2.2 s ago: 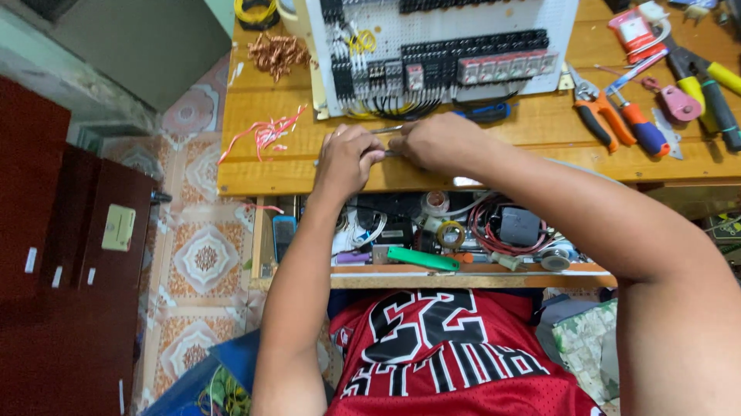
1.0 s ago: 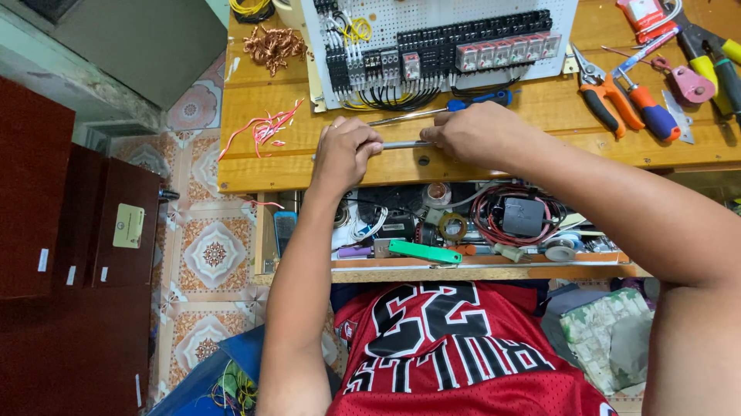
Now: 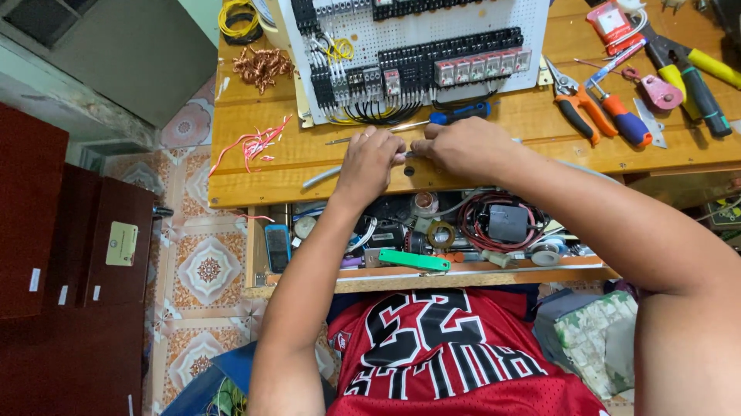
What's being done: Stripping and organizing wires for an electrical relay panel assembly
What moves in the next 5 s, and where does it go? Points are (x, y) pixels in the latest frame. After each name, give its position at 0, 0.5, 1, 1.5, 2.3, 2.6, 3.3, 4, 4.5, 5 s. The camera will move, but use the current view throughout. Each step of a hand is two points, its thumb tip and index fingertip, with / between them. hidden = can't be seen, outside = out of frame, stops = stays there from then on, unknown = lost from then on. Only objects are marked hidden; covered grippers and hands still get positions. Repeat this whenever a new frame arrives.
grey sheathed cable: (409, 155) (380, 157) (389, 157) (396, 156) (408, 153) (406, 154) (401, 155) (414, 154) (386, 159) (399, 155)
metal utility knife: (513, 142) (480, 143) hidden hidden (525, 136) (515, 133) (510, 142) (537, 143) (502, 139) (502, 138)
left hand: (405, 155)/(401, 151) (375, 158)/(373, 156) (377, 156)/(376, 155) (375, 156)/(375, 153) (399, 163)/(397, 149) (400, 157)/(396, 151) (392, 157)/(388, 153) (391, 158)/(389, 155) (367, 164)/(366, 157) (398, 157)/(394, 150)
right hand: (430, 156)/(424, 152) (401, 161)/(399, 159) (410, 155)/(406, 154) (426, 156)/(417, 149) (437, 150)/(433, 148) (428, 151)/(426, 149) (431, 154)/(421, 151) (453, 153)/(439, 149) (419, 158)/(415, 154) (417, 159)/(418, 154)

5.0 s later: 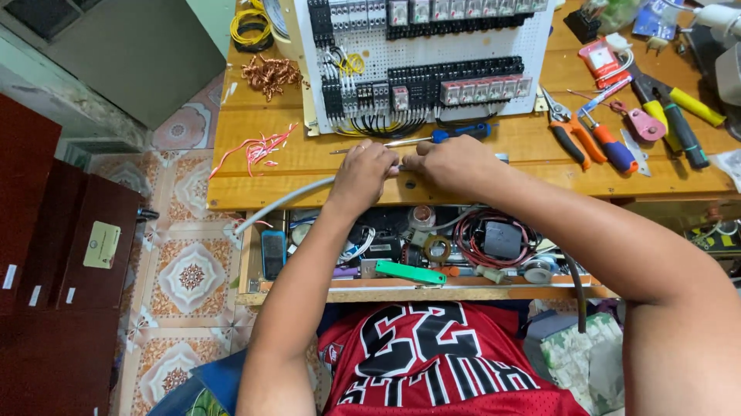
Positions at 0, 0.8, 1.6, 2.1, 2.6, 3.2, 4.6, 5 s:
grey sheathed cable: (399, 169) (409, 168) (377, 178) (312, 181) (395, 176) (400, 175) (343, 190) (341, 192)
metal utility knife: (500, 157) (521, 161) (482, 151) (485, 161) (503, 163) (515, 164) (534, 171) (551, 176)
left hand: (399, 170)/(395, 164) (396, 172)/(393, 167) (365, 182)/(364, 176) (385, 178)/(383, 175) (386, 178)/(383, 176) (388, 179)/(385, 176) (420, 178)/(416, 172) (418, 177)/(416, 171)
right hand: (418, 173)/(420, 168) (446, 171)/(432, 166) (406, 176)/(404, 175) (409, 175)/(410, 178) (426, 177)/(419, 175) (438, 175)/(427, 174) (454, 176)/(445, 176) (473, 176)/(456, 175)

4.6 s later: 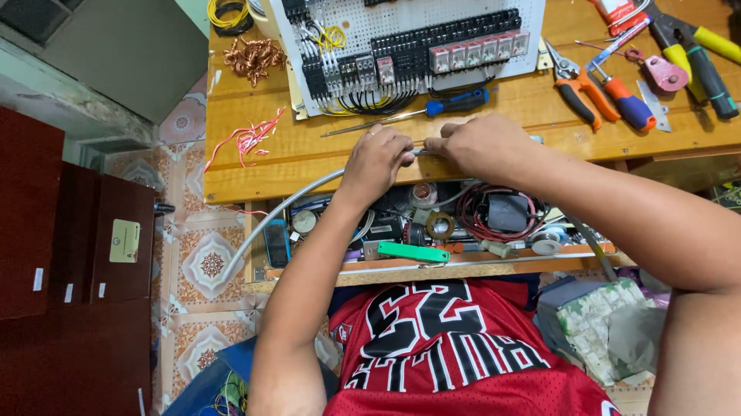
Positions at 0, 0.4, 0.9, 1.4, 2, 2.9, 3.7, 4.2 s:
grey sheathed cable: (336, 176) (333, 178) (293, 199) (315, 190) (311, 192) (311, 188) (374, 163) (328, 171)
metal utility knife: (534, 140) (551, 145) (495, 123) (490, 120) (503, 125) (533, 118) (517, 121) (518, 123)
left hand: (414, 156)/(410, 150) (412, 155)/(410, 150) (372, 163)/(371, 156) (388, 159)/(385, 151) (388, 155)/(386, 152) (388, 155)/(385, 153) (370, 166)/(368, 161) (408, 155)/(403, 150)
right hand: (447, 152)/(440, 153) (467, 150)/(450, 151) (421, 146)/(409, 150) (409, 154)/(408, 151) (424, 150)/(409, 146) (447, 138)/(432, 138) (430, 147)/(420, 150) (436, 149)/(426, 149)

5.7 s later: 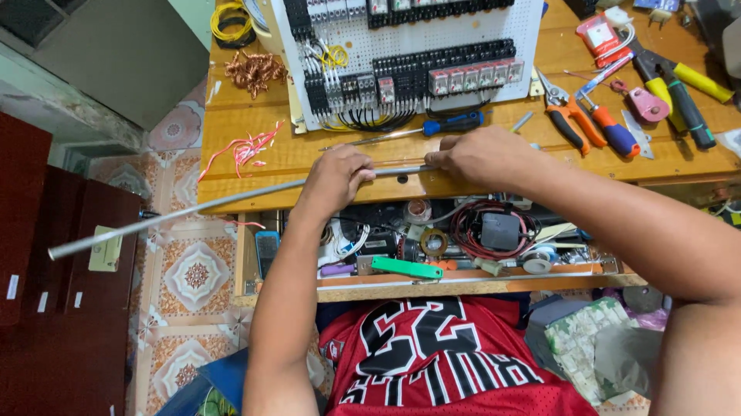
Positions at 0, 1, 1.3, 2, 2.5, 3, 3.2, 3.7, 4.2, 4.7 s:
grey sheathed cable: (289, 185) (304, 182) (301, 182) (311, 182) (291, 188) (300, 185) (313, 181) (307, 184) (305, 183) (311, 182)
metal utility knife: (533, 147) (536, 149) (540, 146) (569, 144) (526, 154) (530, 154) (529, 153) (530, 155) (531, 152) (551, 149)
left hand: (374, 171)/(371, 170) (417, 175)/(413, 169) (417, 175)/(412, 170) (418, 174)/(412, 170) (383, 185)/(377, 182) (396, 184)/(389, 177) (420, 180)/(413, 171) (418, 182)/(415, 174) stops
right hand: (445, 164)/(437, 165) (452, 167)/(444, 170) (458, 162)/(444, 169) (478, 163)/(464, 163) (447, 172)/(435, 175) (447, 176)/(421, 167) (441, 177)/(440, 176) (441, 175)/(443, 178) (450, 170)/(459, 178) (467, 168)/(456, 171)

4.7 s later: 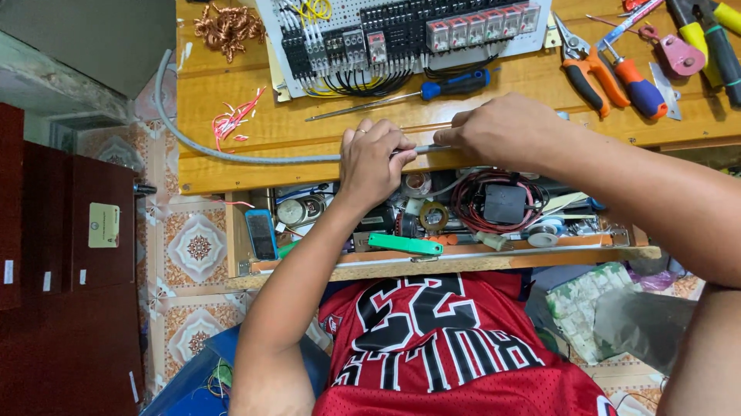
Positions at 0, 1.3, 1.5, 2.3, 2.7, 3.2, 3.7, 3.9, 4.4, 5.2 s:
grey sheathed cable: (295, 159) (278, 163) (277, 165) (277, 166) (281, 163) (282, 165) (286, 160) (286, 161) (288, 168) (291, 166)
metal utility knife: (560, 117) (477, 148) (480, 118) (535, 101) (535, 97) (546, 94) (557, 90) (556, 89) (553, 104) (573, 84)
left hand: (416, 155)/(411, 151) (410, 141)/(407, 135) (405, 133)/(402, 131) (403, 136)/(400, 131) (402, 136)/(399, 132) (402, 137)/(398, 133) (404, 134)/(403, 130) (420, 133)/(417, 120) (419, 143)/(416, 137) (420, 143)/(415, 142)
right hand: (465, 140)/(453, 143) (484, 137)/(480, 132) (467, 129)/(467, 107) (428, 125)/(425, 127) (433, 123)/(428, 125) (450, 114)/(435, 120) (465, 117)/(441, 114) (464, 115)/(439, 113) (463, 131)/(445, 135) (480, 119)/(456, 123)

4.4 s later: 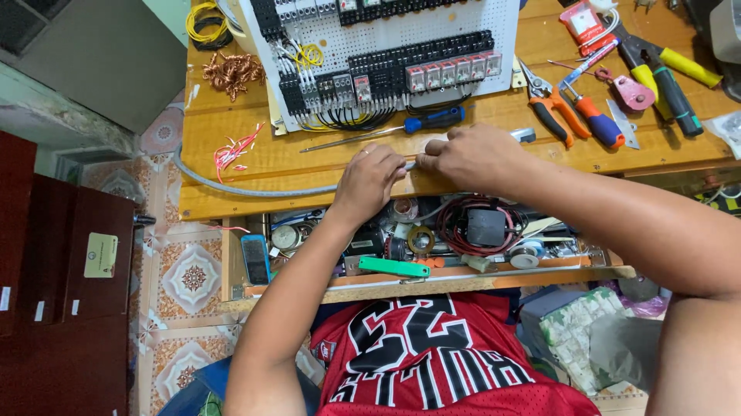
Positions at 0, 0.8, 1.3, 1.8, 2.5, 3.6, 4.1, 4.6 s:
grey sheathed cable: (285, 194) (288, 193) (293, 185) (295, 184) (300, 183) (282, 197) (273, 209) (280, 206)
metal utility knife: (522, 135) (538, 118) (541, 116) (554, 112) (566, 108) (478, 106) (455, 121) (458, 163)
left hand: (406, 171)/(403, 166) (406, 171)/(402, 170) (430, 163)/(424, 159) (428, 158)/(422, 161) (427, 158)/(421, 162) (387, 151)/(391, 141) (400, 164)/(405, 145) (405, 182)/(412, 170)
right hand: (444, 160)/(429, 163) (459, 149)/(439, 152) (463, 149)/(437, 148) (478, 142)/(447, 140) (493, 137)/(457, 134) (483, 110)/(464, 103) (456, 127)/(438, 104) (452, 172)/(443, 151)

